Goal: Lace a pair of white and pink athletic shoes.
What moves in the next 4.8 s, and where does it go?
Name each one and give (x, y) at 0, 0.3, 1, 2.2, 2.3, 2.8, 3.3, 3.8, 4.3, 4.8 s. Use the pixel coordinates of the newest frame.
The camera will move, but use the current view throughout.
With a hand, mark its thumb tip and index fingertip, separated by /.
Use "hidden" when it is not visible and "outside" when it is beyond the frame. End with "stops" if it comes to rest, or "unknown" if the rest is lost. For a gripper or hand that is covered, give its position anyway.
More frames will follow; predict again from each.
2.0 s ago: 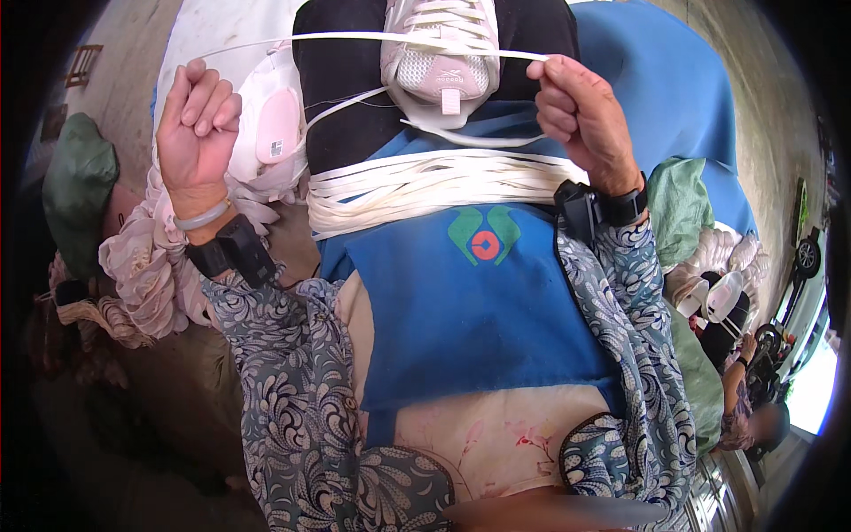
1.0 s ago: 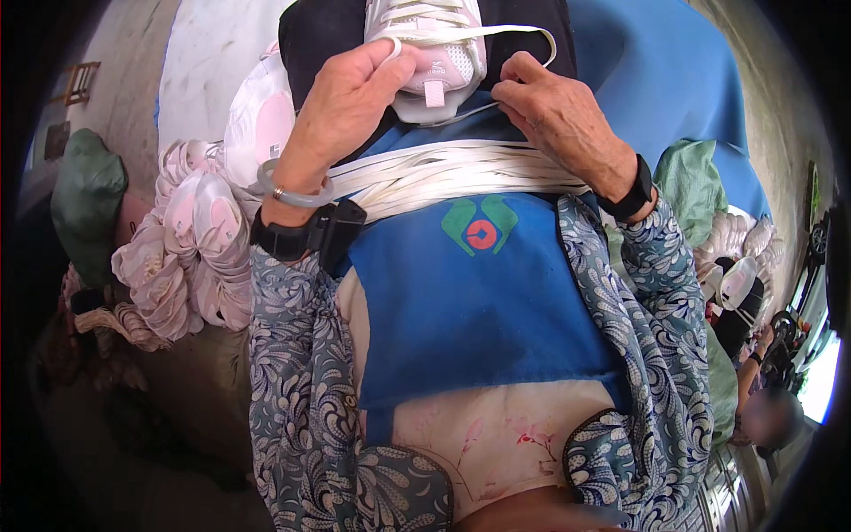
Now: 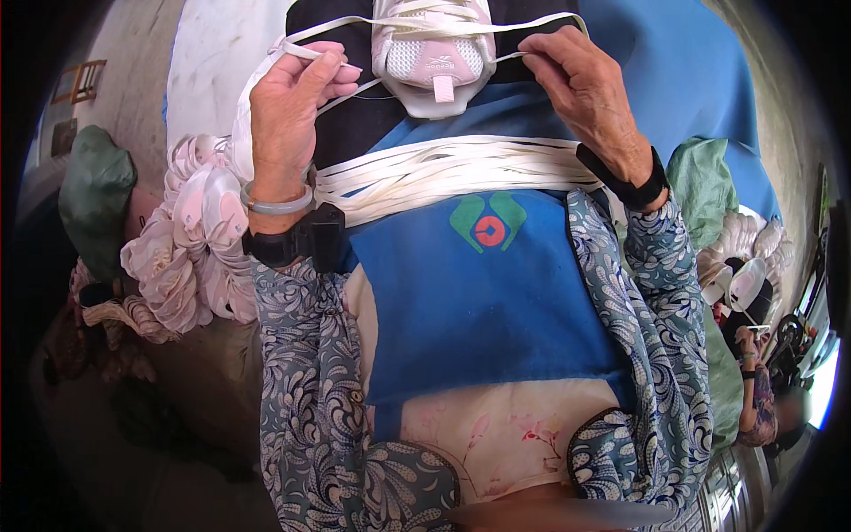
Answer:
white and pink athletic shoe: (433, 45) (433, 45) (433, 45) (446, 42) (447, 41) (446, 41) (436, 35) (421, 35) (437, 14) (441, 35)
flat white shoelace: (433, 21) (435, 21) (438, 16) (446, 18) (447, 17) (446, 17) (439, 15) (428, 6) (442, 3) (445, 17)
left hand: (332, 55)/(340, 48) (350, 51)/(352, 43) (361, 42)/(356, 37) (397, 59)/(375, 52) (398, 64)/(376, 58) (396, 50)/(378, 34) (392, 54)/(403, 34) (395, 46)/(388, 31) (392, 44)/(384, 38) (402, 29)/(389, 1)
right hand: (532, 59)/(530, 49) (530, 55)/(528, 45) (523, 45)/(523, 46) (506, 58)/(518, 52) (505, 57)/(516, 52) (507, 52)/(517, 42) (504, 70)/(491, 46) (438, 56)/(436, 47) (407, 59)/(414, 49) (503, 92)/(503, 98)

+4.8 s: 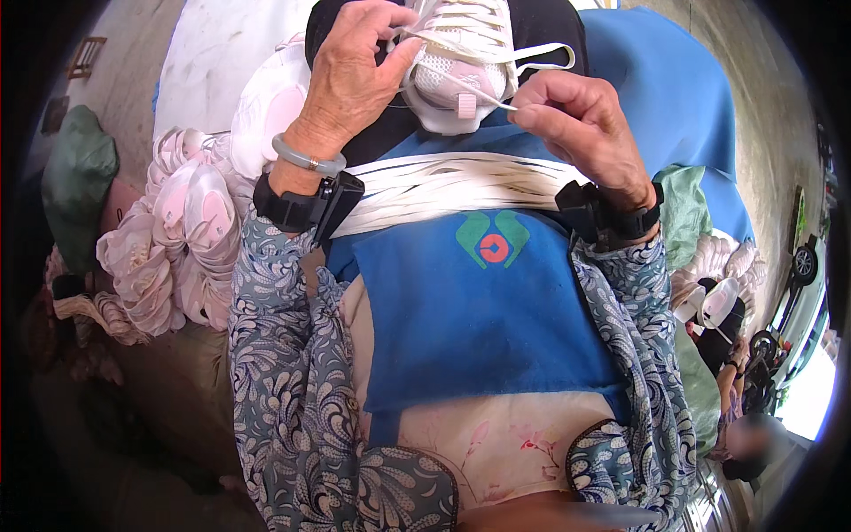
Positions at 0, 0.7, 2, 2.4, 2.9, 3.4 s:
white and pink athletic shoe: (459, 53) (463, 52) (459, 51) (453, 41) (433, 32) (420, 33)
flat white shoelace: (461, 36) (459, 40) (447, 24) (439, 28) (426, 21) (383, 40)
left hand: (422, 43)/(414, 13) (423, 50)/(439, 31) outside outside (437, 113)/(432, 109) (456, 143)/(444, 116)
right hand: (517, 114)/(514, 119) (486, 123)/(482, 128) outside outside (487, 41)/(496, 21) (471, 41)/(469, 61)

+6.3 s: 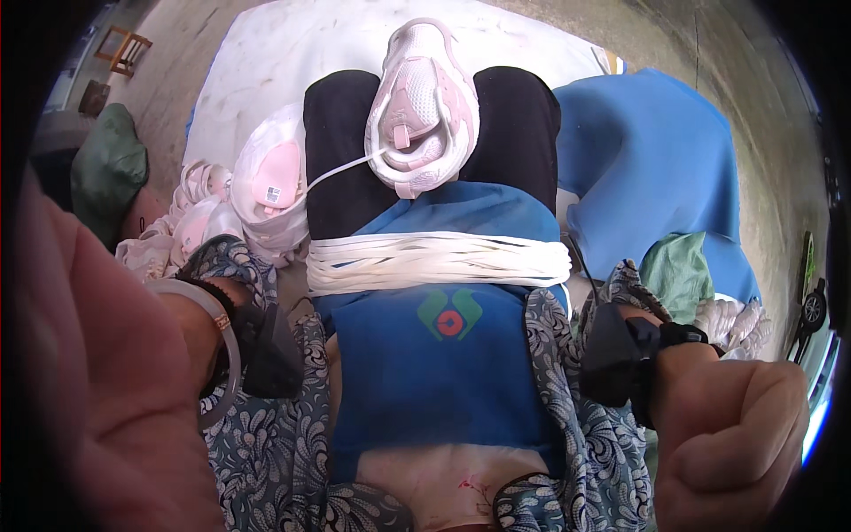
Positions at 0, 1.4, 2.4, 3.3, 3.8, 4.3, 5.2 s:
white and pink athletic shoe: (422, 106) (422, 106) (433, 102) (421, 86) (423, 96) (425, 95) (408, 104)
left hand: (60, 410)/(44, 321) (75, 357)/(72, 270) (420, 136)/(425, 85) (450, 163)/(460, 122) (423, 131)/(395, 86) (447, 152)/(460, 123) (359, 30)/(357, 40)
right hand: outside (721, 500)/(741, 491) (444, 127)/(472, 108) (466, 127)/(470, 115) (456, 123)/(470, 110) (460, 127)/(473, 122) (425, 142)/(447, 108)

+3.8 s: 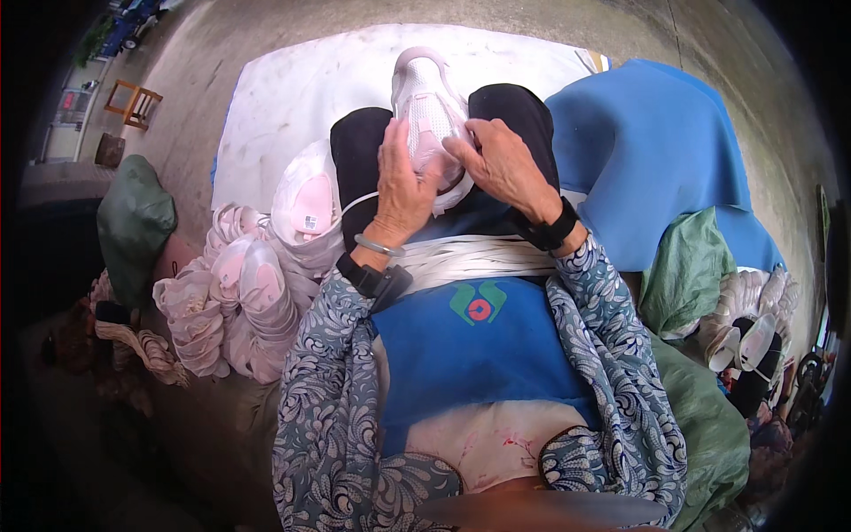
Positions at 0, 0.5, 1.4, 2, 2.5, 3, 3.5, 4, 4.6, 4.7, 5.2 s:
white and pink athletic shoe: (429, 125) (431, 124) (418, 133) (415, 158) (416, 164) (424, 150) (427, 121) (431, 128) (439, 134) stops
left hand: (434, 155)/(404, 119) (458, 171)/(465, 144) (365, 74)/(365, 82) (394, 83)/(391, 113) (399, 88)/(415, 120) (408, 56)/(405, 66) (456, 213)/(443, 140) (464, 207)/(463, 149) (432, 216)/(447, 269) (428, 213)/(433, 219) (423, 250)/(421, 242)
right hand: (461, 144)/(472, 131) (465, 147)/(476, 141) (437, 164)/(451, 132) (439, 198)/(449, 158) (438, 215)/(450, 171) (456, 203)/(463, 173) (467, 158)/(469, 152) (468, 164)/(469, 153) (685, 405)/(665, 416) (722, 399)/(718, 410) (474, 234)/(474, 223)

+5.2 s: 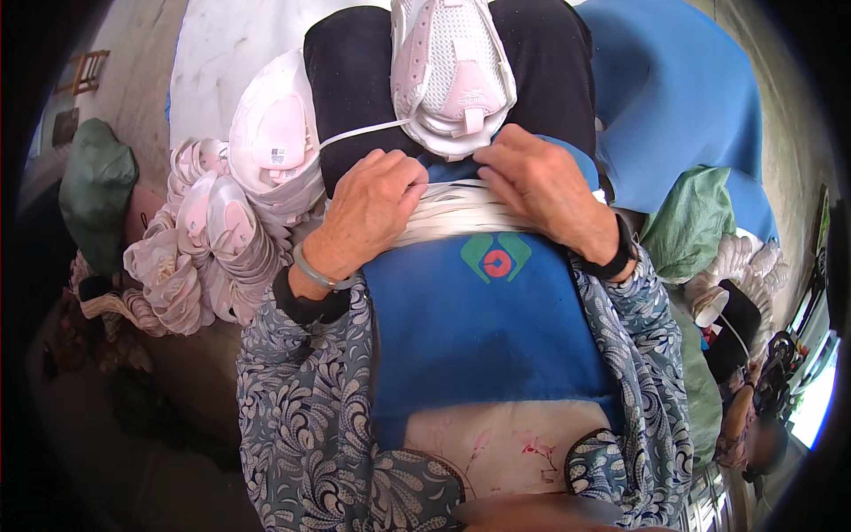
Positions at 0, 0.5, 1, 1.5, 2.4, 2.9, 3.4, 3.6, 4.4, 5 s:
flat white shoelace: (452, 192) (457, 86) outside (452, 70) (396, 135) (418, 120) (415, 132) (417, 128) (464, 115) (464, 24)
left hand: (421, 188)/(418, 179) (245, 182)/(262, 174) (109, 151)/(121, 169) (482, 101)/(461, 109) (290, 92)/(319, 91) (281, 77)/(323, 69) (337, 125)/(319, 107) (358, 127)/(351, 110) (489, 108)/(475, 92) (422, 80)/(424, 63)
right hand: (490, 177)/(490, 163) (619, 80)/(596, 80) (684, 0)/outside (476, 66)/(496, 40) (554, 161)/(548, 146) (572, 111)/(564, 94) (615, 104)/(605, 84) (568, 126)/(551, 107) (546, 86)/(536, 75) (505, 35)/(506, 24)

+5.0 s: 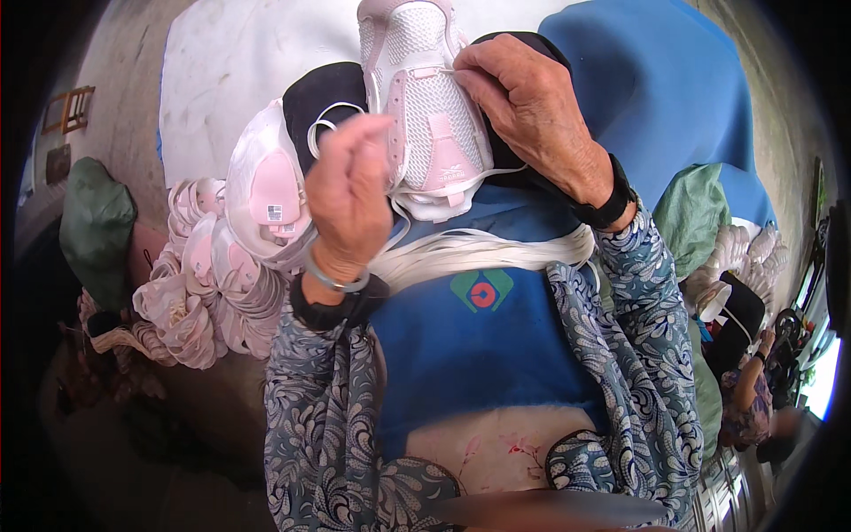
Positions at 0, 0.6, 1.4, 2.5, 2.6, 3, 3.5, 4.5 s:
flat white shoelace: (420, 73) (432, 75) stops
left hand: (384, 141)/(385, 123) (420, 97)/(410, 76) (426, 91)/(416, 73) (422, 86)/(415, 75) (421, 86)/(414, 75) (419, 81)/(413, 70) stops
right hand: (464, 77)/(465, 64) (466, 77)/(470, 68) (464, 73)/(469, 65) (468, 86)/(477, 72) (472, 88)/(481, 75) (467, 88)/(475, 69) (466, 82)/(471, 66) (470, 87)/(480, 73)

